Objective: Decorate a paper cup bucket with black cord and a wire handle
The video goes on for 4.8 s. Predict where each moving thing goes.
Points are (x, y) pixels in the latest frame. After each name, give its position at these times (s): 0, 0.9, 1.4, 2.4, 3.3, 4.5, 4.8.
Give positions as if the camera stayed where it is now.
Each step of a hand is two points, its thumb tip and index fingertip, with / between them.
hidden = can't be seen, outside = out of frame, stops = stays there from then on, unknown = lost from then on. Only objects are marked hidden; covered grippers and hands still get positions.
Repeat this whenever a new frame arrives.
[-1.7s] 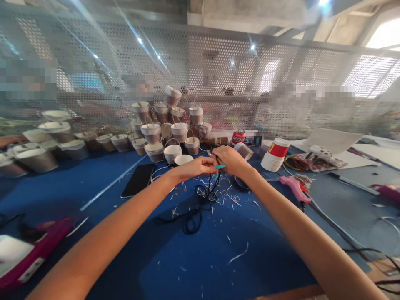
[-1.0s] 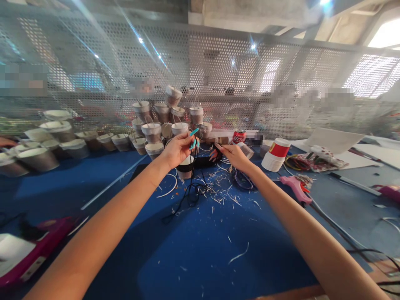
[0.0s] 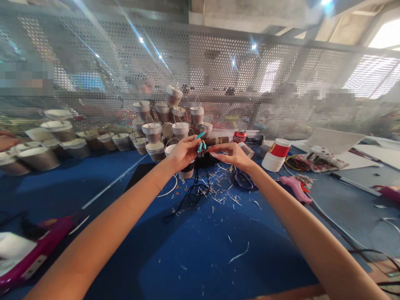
black cord: (196, 183) (185, 179) (195, 179) (165, 171) (151, 161) (188, 190) (186, 189)
left hand: (201, 139)/(201, 139) (188, 122)/(185, 128) (192, 124)/(192, 129) (163, 105)/(155, 113) (133, 92)/(122, 93) (199, 166)/(195, 171) (202, 151)/(197, 158)
right hand: (213, 156)/(206, 153) (228, 150)/(227, 151) (203, 156)/(202, 157) (230, 166)/(221, 152) (230, 164)/(235, 166) unknown

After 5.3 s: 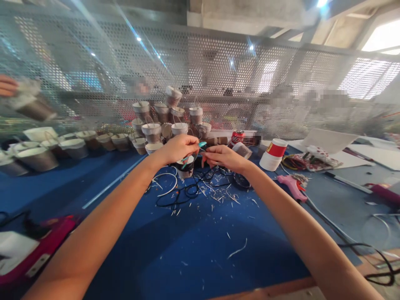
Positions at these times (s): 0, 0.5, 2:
black cord: (189, 190) (196, 189) (201, 190)
left hand: (200, 148)/(194, 154) (182, 151)/(173, 158) (196, 176)/(193, 179)
right hand: (204, 154)/(205, 161) (218, 153)/(222, 159) (214, 179)/(217, 190)

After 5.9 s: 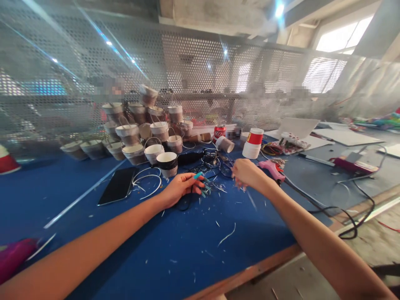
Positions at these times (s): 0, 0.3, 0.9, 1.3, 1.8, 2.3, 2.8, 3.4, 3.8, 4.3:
light pink hot glue gun: (272, 170) (272, 170) (272, 170) (265, 165) (275, 147) (282, 131) (234, 160) stops
thin silver wire: (251, 198) (212, 200) (198, 210) (193, 208) (193, 209) (193, 210) (194, 211) stops
left hand: (200, 177)/(203, 180) (196, 173)/(203, 176) (194, 172)/(194, 175) (199, 184)/(200, 190) (199, 185)/(200, 190) (201, 185)/(200, 191) (204, 187)/(202, 192) stops
right hand: (226, 172)/(226, 177) (194, 179)/(199, 185) (214, 169)/(222, 173) (259, 166)/(276, 161) (277, 153)/(295, 146) (275, 136)/(271, 141) (236, 154)/(227, 161) (226, 164)/(226, 169) stops

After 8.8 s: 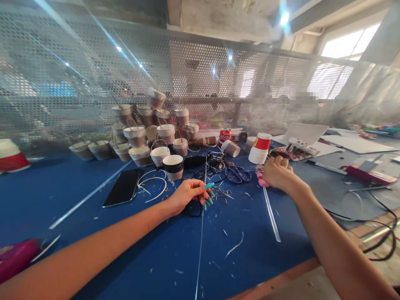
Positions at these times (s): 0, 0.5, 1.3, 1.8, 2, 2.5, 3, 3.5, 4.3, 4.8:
thin silver wire: (202, 218) (206, 216) (251, 107) (236, 159) (231, 161) (228, 163) (231, 159) (229, 161) (244, 209) (233, 209)
left hand: (211, 187)/(207, 193) (210, 188)/(206, 194) (206, 183)/(208, 178) (207, 183)/(205, 179) (208, 184)/(204, 178) (205, 182)/(193, 178) (206, 186)/(203, 185) (207, 184)/(205, 181) (212, 192)/(206, 174) (213, 195)/(206, 170)

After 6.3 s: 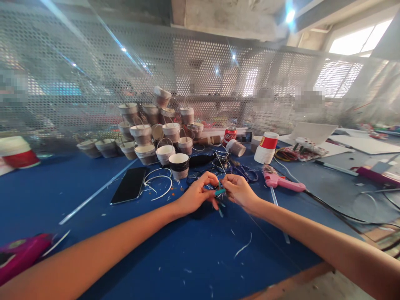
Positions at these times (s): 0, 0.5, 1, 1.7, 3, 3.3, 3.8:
thin silver wire: (234, 191) (250, 198) (242, 186) (234, 173) (228, 178) stops
left hand: (221, 193)/(216, 184) (217, 187)/(218, 181) (215, 184)/(216, 174) (215, 184)/(215, 173) (212, 182)/(208, 173) (214, 183)/(214, 182) (211, 180)/(208, 173)
right hand: (219, 181)/(226, 187) (225, 166)/(231, 179) (274, 139)/(266, 150) (236, 177)/(237, 185) (234, 181)/(233, 188) stops

